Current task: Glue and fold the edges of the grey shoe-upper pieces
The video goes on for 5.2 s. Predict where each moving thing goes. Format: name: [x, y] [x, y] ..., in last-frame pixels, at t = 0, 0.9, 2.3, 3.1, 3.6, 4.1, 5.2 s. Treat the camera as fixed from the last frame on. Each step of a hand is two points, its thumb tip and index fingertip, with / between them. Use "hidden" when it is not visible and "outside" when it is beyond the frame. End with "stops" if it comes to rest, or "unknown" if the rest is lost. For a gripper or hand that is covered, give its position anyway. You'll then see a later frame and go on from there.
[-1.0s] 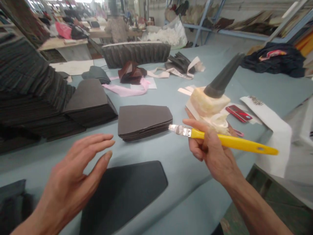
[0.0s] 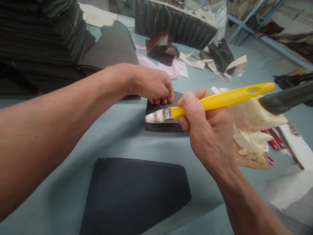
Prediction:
yellow-handled glue brush: [205, 104] [312, 141] outside outside [289, 123] [216, 107] [200, 98]
left hand: [161, 96]/[169, 105] [167, 96]/[164, 102] unknown
right hand: [176, 87]/[178, 112] outside/[296, 135] outside/[294, 137] outside [281, 105]/[264, 121] [212, 85]/[202, 109] [179, 92]/[177, 109]

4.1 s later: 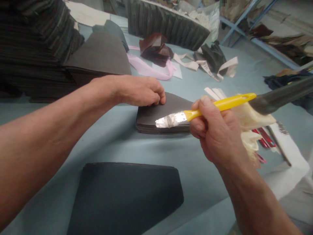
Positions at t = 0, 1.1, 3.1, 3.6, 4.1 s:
yellow-handled glue brush: [204, 110] [186, 102] [189, 102] [268, 113] [221, 60]
right hand: [199, 88]/[192, 111] [163, 96]/[166, 112] [165, 97]/[169, 113] [246, 102]/[241, 117] [221, 36]/[202, 75]

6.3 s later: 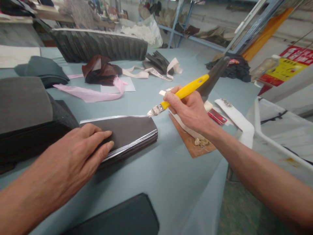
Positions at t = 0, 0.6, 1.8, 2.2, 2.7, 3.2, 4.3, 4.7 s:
yellow-handled glue brush: [178, 96] [209, 123] hidden hidden hidden hidden [182, 215] [175, 199]
thin bunch of grey shoe-upper pieces: [120, 134] [121, 133] [83, 230] hidden hidden hidden outside outside
right hand: [162, 91]/[169, 104] [190, 116]/[192, 128] unknown

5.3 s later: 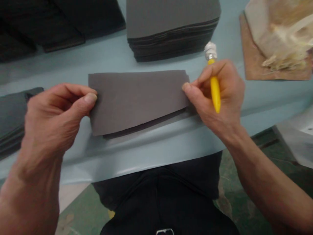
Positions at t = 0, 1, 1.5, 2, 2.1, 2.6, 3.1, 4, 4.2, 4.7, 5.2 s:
yellow-handled glue brush: [214, 77] [200, 80] [198, 80] [199, 78] [196, 79] [194, 80] [197, 79] [197, 80] [196, 80] [197, 83] [195, 84]
thin bunch of grey shoe-upper pieces: [138, 100] [135, 105] [135, 102] [137, 104] [136, 104] stops
left hand: [91, 98]/[90, 93] [98, 116]/[100, 107] [99, 112]/[101, 103] [101, 116]/[102, 107] [102, 116]/[103, 106] [103, 117]/[104, 109] [104, 119]/[105, 110] [104, 115]/[107, 109] [107, 117]/[106, 105] stops
right hand: [178, 88]/[195, 86] [175, 93]/[191, 83] [178, 93]/[193, 84] [178, 91]/[200, 92] [176, 91]/[193, 90] [175, 92]/[190, 86] [177, 92]/[190, 88] [174, 93]/[190, 85] [175, 92]/[189, 88] [177, 95]/[189, 91] [178, 98]/[185, 97]

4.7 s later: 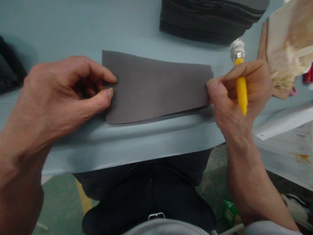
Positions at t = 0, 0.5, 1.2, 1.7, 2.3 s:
right hand: [206, 86]/[224, 84] [205, 89]/[217, 90] [198, 92]/[214, 90] [198, 92]/[215, 90] [202, 88]/[213, 91]

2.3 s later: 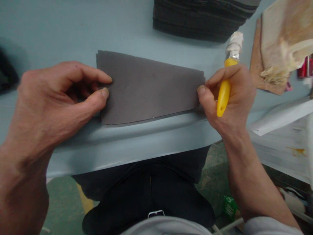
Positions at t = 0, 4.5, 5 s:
yellow-handled glue brush: [228, 75] [227, 67] [228, 67]
right hand: [196, 87]/[207, 89] [201, 94]/[201, 93] [202, 95]/[202, 94]

